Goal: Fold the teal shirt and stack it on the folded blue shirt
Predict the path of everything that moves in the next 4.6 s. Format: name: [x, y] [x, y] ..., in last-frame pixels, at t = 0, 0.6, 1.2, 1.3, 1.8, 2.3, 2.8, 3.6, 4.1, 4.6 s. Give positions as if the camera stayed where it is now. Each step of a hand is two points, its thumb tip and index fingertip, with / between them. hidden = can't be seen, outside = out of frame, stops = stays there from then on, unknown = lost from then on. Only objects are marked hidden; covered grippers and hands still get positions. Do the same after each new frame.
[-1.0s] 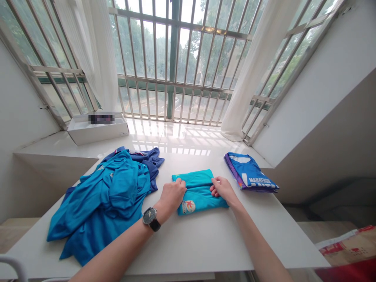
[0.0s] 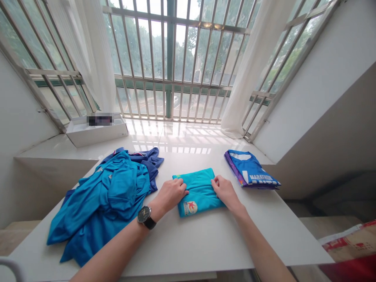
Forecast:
left hand: [188, 192]/[183, 192] [191, 195]/[191, 197] [194, 197]/[189, 196] [194, 197]/[188, 195] [194, 195]/[191, 196] [193, 195]/[191, 196] [193, 194]/[191, 196] [200, 206]/[198, 205] [197, 208]/[202, 207] [183, 190]/[187, 194]
right hand: [213, 180]/[214, 185] [214, 182]/[215, 184] [215, 182]/[216, 184] [215, 182]/[216, 184] [215, 182]/[216, 184] [216, 182]/[216, 183] [216, 182]/[214, 181] [207, 182]/[209, 176] [208, 179]/[209, 181] [210, 184]/[212, 188]

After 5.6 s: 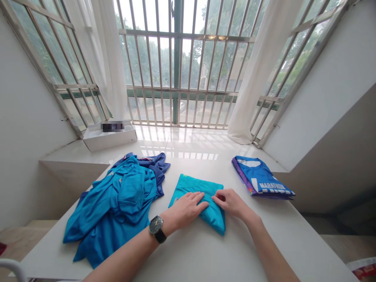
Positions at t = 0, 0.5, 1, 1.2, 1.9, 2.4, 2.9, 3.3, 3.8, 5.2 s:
left hand: [196, 209]/[208, 205] [202, 202]/[205, 202] [198, 200]/[202, 196] [197, 195]/[203, 187] [195, 185]/[202, 185] [198, 193]/[199, 183] [191, 196]/[196, 182] [187, 186]/[182, 169] [196, 191]/[192, 175] [214, 233]/[214, 200]
right hand: [213, 196]/[217, 205] [212, 196]/[215, 205] [229, 182]/[218, 178] [236, 194]/[213, 177] [211, 191]/[203, 184] [207, 194]/[208, 194] [211, 191]/[210, 184] [212, 185]/[214, 181] [210, 188]/[210, 178] [208, 198]/[204, 182]

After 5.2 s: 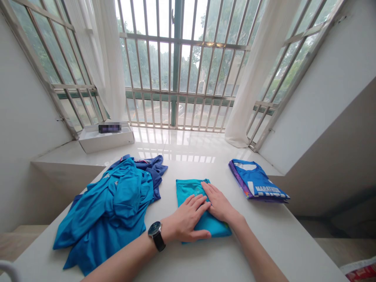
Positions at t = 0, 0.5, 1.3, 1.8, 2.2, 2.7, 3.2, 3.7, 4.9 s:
teal shirt: [200, 208] [198, 205] [193, 203] [195, 202] [193, 200] [193, 200] [193, 199] [193, 198] hidden
left hand: [211, 237]/[211, 203] [207, 226]/[205, 195] [191, 198]/[189, 186] [190, 197]/[187, 184] [187, 194]/[183, 182] [187, 194]/[183, 182] [187, 194]/[183, 182] [186, 193]/[182, 182] [183, 190]/[183, 186]
right hand: [205, 201]/[201, 185] [207, 197]/[207, 180] [210, 193]/[214, 194] [211, 187]/[210, 190] [206, 191]/[204, 185] [206, 194]/[206, 192] [205, 194]/[204, 189] [203, 191]/[203, 187] unknown

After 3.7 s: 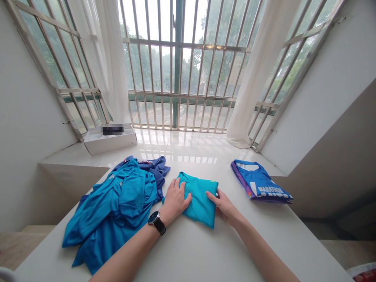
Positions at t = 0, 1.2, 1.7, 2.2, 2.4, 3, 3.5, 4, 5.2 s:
teal shirt: [196, 198] hidden [261, 173] [260, 178] stops
blue T-shirt with white Chinese characters: [117, 198] [117, 198] [117, 198] [117, 198] [117, 198] [117, 198] [117, 198] [119, 199] [195, 195]
left hand: [189, 194]/[185, 183] [186, 190]/[185, 186] [187, 193]/[187, 189] [188, 195]/[188, 190] [188, 195]/[187, 190] [186, 198]/[186, 191] [173, 189]/[172, 181] [153, 176]/[150, 171] [191, 189]/[192, 189]

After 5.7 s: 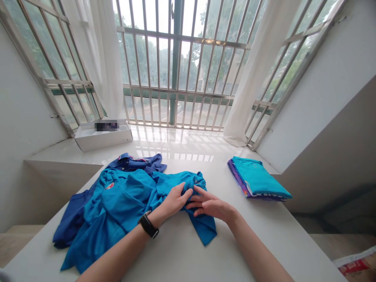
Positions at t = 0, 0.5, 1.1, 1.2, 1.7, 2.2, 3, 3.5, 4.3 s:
blue T-shirt with white Chinese characters: [188, 197] [187, 211] [180, 206] [181, 203] [188, 206] [211, 210] [198, 207] stops
left hand: [194, 188]/[189, 195] [190, 187]/[195, 193] [177, 176]/[179, 172] [174, 177]/[176, 173] [183, 190]/[176, 193] [187, 195]/[190, 196] [182, 189]/[184, 190] [180, 189]/[181, 189] [184, 192]/[181, 193]
right hand: [201, 205]/[189, 187] [198, 199]/[194, 185] [200, 204]/[197, 201] [207, 189]/[208, 188] [222, 176]/[208, 182] [263, 194]/[250, 192] [213, 191]/[212, 177] [213, 194]/[212, 184] [212, 192]/[211, 182]

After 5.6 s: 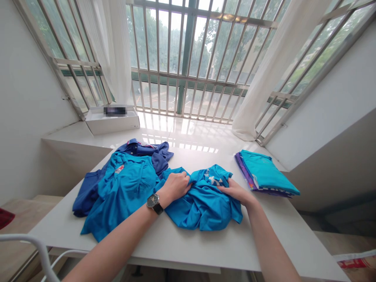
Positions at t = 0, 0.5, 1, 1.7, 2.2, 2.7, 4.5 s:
blue T-shirt with white Chinese characters: [203, 199] [212, 203] [206, 188] [203, 184] [199, 185] [201, 184] [207, 186]
left hand: [192, 183]/[186, 183] [184, 169]/[187, 176] [167, 157]/[170, 151] [169, 158]/[174, 150] [184, 197]/[179, 194] [189, 206]/[191, 196] [186, 184]/[189, 186]

